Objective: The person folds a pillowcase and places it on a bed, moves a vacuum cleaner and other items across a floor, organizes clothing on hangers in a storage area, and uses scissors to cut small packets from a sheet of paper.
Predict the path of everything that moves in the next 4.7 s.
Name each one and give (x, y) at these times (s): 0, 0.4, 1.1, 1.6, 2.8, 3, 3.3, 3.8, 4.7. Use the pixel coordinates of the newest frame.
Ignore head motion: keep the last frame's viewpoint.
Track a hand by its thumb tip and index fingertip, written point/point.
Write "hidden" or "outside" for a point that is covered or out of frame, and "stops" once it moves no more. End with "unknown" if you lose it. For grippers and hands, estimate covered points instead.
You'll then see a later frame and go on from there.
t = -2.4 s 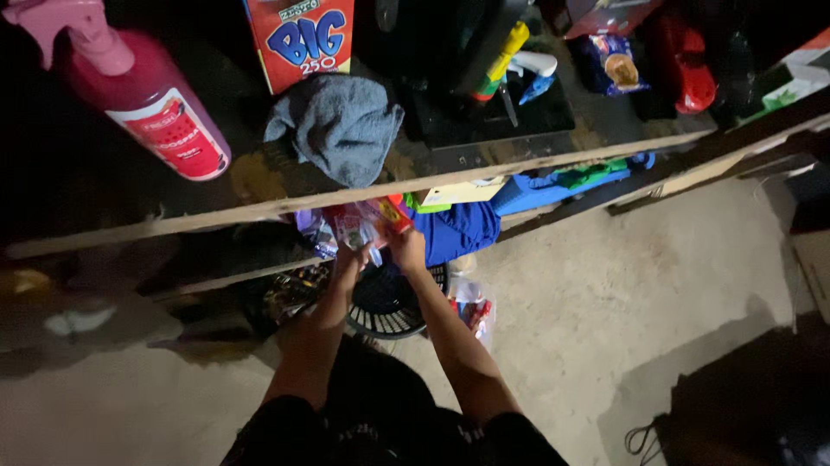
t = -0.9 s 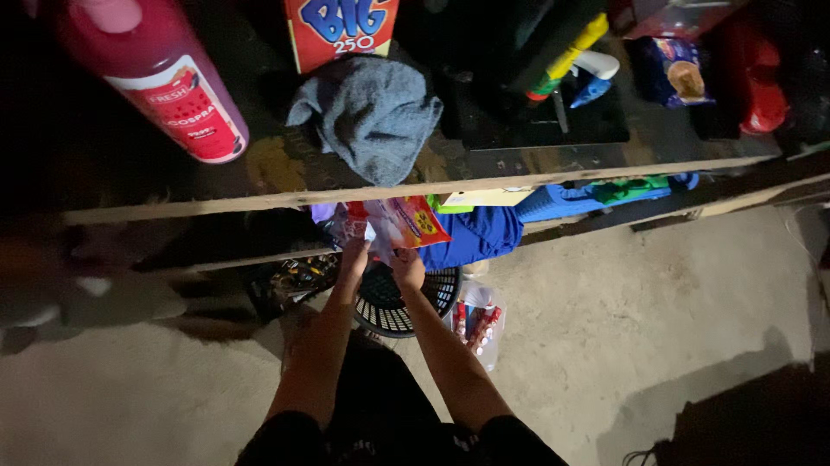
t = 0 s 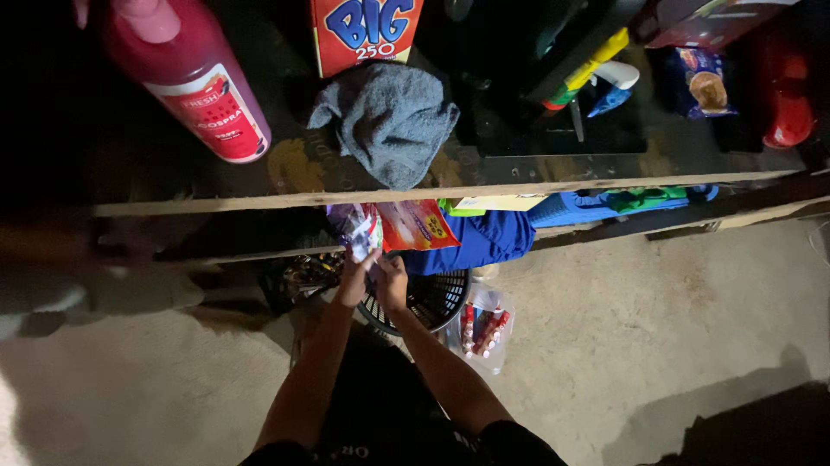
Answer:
sheet of Ariel detergent sachets: (364, 236) (366, 236) (377, 270) (396, 258) (405, 273) (405, 272) (404, 278) (402, 282) (409, 268)
left hand: (373, 251)/(373, 242) (360, 243)/(364, 255) (359, 272)/(358, 256) (377, 287)/(370, 267) (401, 277)/(389, 258) (395, 281)/(396, 278) (384, 284)/(391, 273) (392, 266)/(390, 253) (362, 247)/(370, 240)
right hand: (376, 264)/(375, 259) (378, 278)/(385, 264) (393, 271)/(392, 258) (414, 266)/(419, 255) (418, 293)/(426, 286) (420, 292)/(427, 285) (421, 293)/(425, 294) (413, 299)/(417, 295) (448, 282)/(449, 289)

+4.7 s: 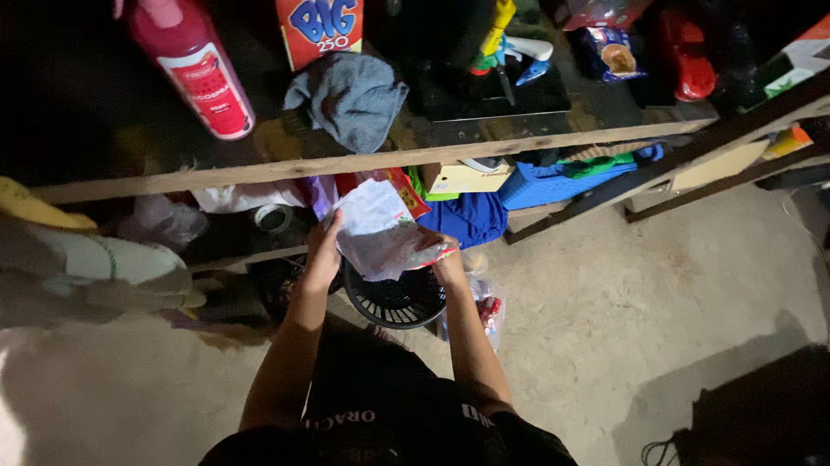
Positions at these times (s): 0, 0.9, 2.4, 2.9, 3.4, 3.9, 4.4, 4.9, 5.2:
sheet of Ariel detergent sachets: (386, 233) (454, 232) (457, 232) (447, 208) (461, 174) (456, 164) (447, 156) stops
blue-handled scissors: (503, 73) (503, 73) (503, 73) (503, 73) (503, 73) (525, 56) (507, 247) (475, 257) (468, 233)
left hand: (341, 213)/(350, 210) (439, 272)/(432, 243) (430, 276)/(425, 218) (414, 251)/(425, 210) (429, 214)/(441, 201) (418, 193)/(431, 186) (409, 185)/(416, 179) (413, 184)/(426, 179) (417, 186)/(432, 183)
right hand: (424, 245)/(426, 252) (476, 263)/(476, 255) (421, 294)/(442, 253) (531, 196)/(528, 212) (495, 50)/(484, 37) (544, 35)/(542, 27) (503, 255)/(503, 252) (453, 282)/(459, 262) (467, 263)/(447, 243)

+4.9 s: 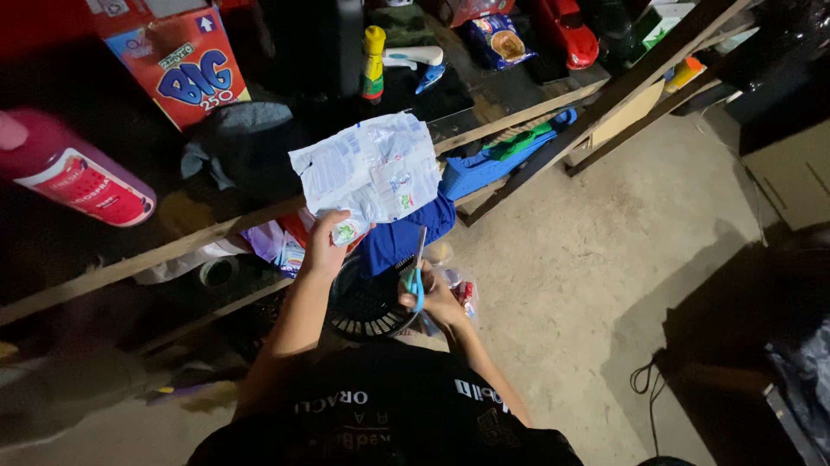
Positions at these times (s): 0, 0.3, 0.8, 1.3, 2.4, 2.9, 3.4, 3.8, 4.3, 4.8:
sheet of Ariel detergent sachets: (368, 175) (372, 180) (383, 181) (387, 190) (372, 210) (373, 211) (375, 220) (374, 227) (362, 242) (373, 247)
blue-handled scissors: (416, 273) (402, 256) (408, 246) (406, 243) (416, 248) (406, 235) (410, 227) (403, 232) (401, 238) (419, 246)
left hand: (343, 215)/(354, 205) (346, 217)/(361, 209) (342, 226)/(348, 223) (345, 232)/(355, 223) (343, 245)/(358, 245) (346, 250)/(366, 232) (355, 264)/(366, 261) (354, 270)/(364, 258) (350, 273)/(361, 258) (363, 282)/(394, 251)
right hand: (404, 300)/(407, 277) (410, 281)/(391, 262) (405, 264)/(392, 250) (407, 259)/(391, 245) (423, 260)/(402, 264) (401, 249)/(392, 244) (412, 242)/(393, 242) (406, 245)/(388, 243) (406, 247)/(394, 254) (419, 235)/(408, 251)

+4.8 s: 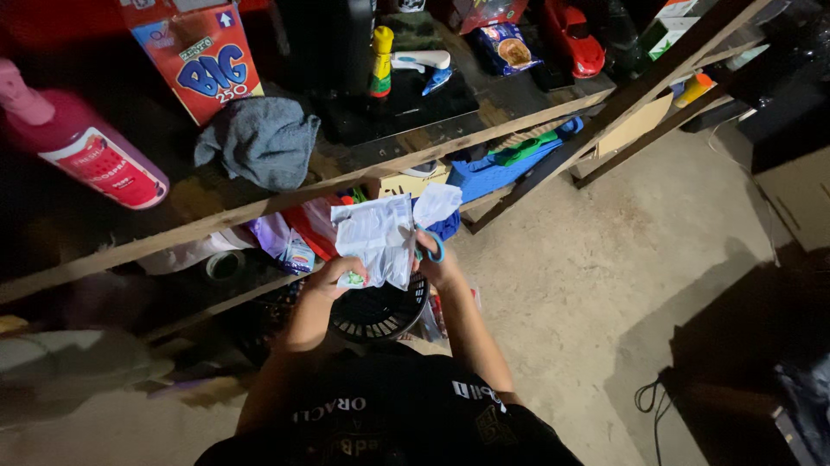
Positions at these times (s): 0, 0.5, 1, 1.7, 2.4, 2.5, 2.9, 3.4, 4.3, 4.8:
sheet of Ariel detergent sachets: (375, 239) (369, 234) (348, 212) (342, 180) (295, 222) (282, 231) (267, 271) (272, 313) (280, 285) (269, 286)
single white sachet piece: (437, 205) (432, 200) (416, 192) (413, 170) (370, 208) (354, 227) (319, 250) (306, 298) (332, 294) (328, 279)
blue-handled scissors: (420, 242) (419, 235) (422, 115) (413, 98) (403, 81) stops
left hand: (363, 273)/(395, 245) (351, 273)/(357, 274) (359, 254)/(349, 248) (341, 215)/(351, 200) (320, 266)/(303, 263) (305, 277)/(287, 273) (265, 303)/(270, 307) (259, 303)/(276, 308) (295, 294)/(289, 288) (281, 286)/(276, 296)
right hand: (421, 232)/(410, 249) (421, 241)/(417, 242) (414, 136)/(433, 113) (392, 61)/(410, 57) (378, 204)/(364, 170) (361, 224)/(341, 188) (333, 241)/(313, 215) (313, 298)/(307, 291) (324, 286)/(326, 277) (289, 272)/(305, 247)

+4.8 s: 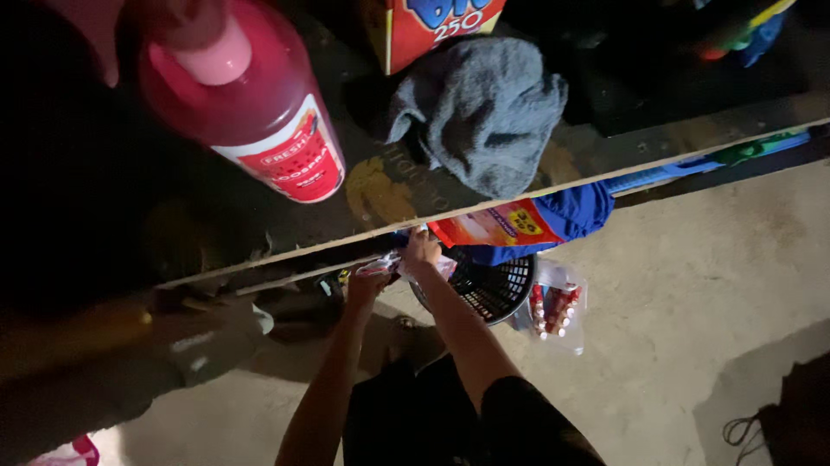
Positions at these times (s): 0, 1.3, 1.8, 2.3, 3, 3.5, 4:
single white sachet piece: (441, 267) hidden (441, 296) (442, 281) (450, 271) (456, 280) (452, 298)
red-orange Surf detergent bag: (493, 227) (500, 243) (494, 246) (467, 247) (474, 230) (491, 222) (475, 216)
left hand: (392, 269)/(384, 279) (422, 221)/(408, 215) (422, 211)/(410, 209) (428, 208)/(417, 196) (432, 234)/(418, 213) (397, 220)/(377, 217) (408, 241)/(396, 236)
right hand: (398, 251)/(418, 223) (422, 233)/(427, 220) (459, 262)/(477, 270) (464, 250)/(467, 243) (461, 234)/(460, 222) (456, 243)/(456, 243) (462, 251)/(457, 267)

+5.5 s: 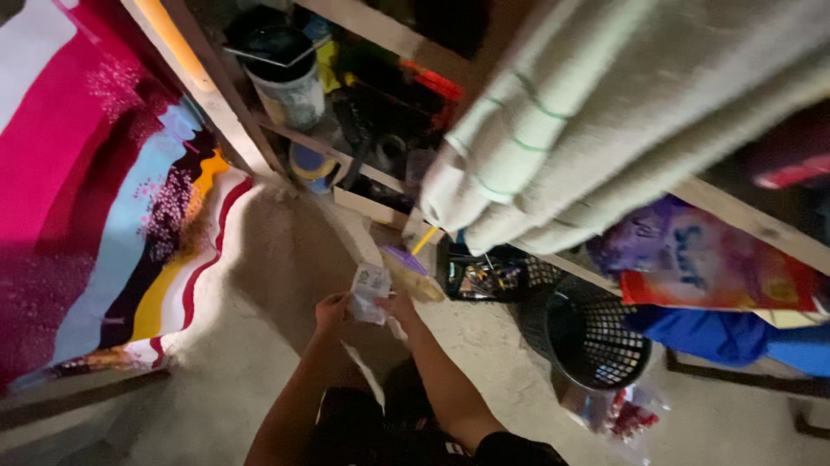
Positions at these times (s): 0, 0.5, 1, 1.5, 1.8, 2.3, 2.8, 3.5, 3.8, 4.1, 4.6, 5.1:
single white sachet piece: (370, 294) (371, 215) hidden hidden hidden hidden hidden hidden hidden hidden hidden hidden
red and brown snack pack: (617, 404) (617, 404) (617, 404) (617, 404) (617, 404) (617, 404) (617, 404) (617, 404) (617, 404) (617, 404) (614, 404) (605, 383)
left hand: (351, 289)/(353, 292) (330, 200)/(334, 207) (348, 177)/(354, 181) (393, 240)/(402, 234) (438, 269)/(437, 296) outside outside (707, 453)/(702, 449) (694, 456)/(683, 453) (656, 435)/(651, 423) (615, 412)/(609, 391) (603, 396)/(597, 377)
right hand: (368, 293)/(371, 283) (375, 214)/(378, 219) (387, 185)/(389, 189) (410, 221)/(396, 206) (465, 285)/(467, 267) outside outside outside outside (663, 442)/(663, 442) (631, 411)/(633, 418) (631, 403)/(647, 411)

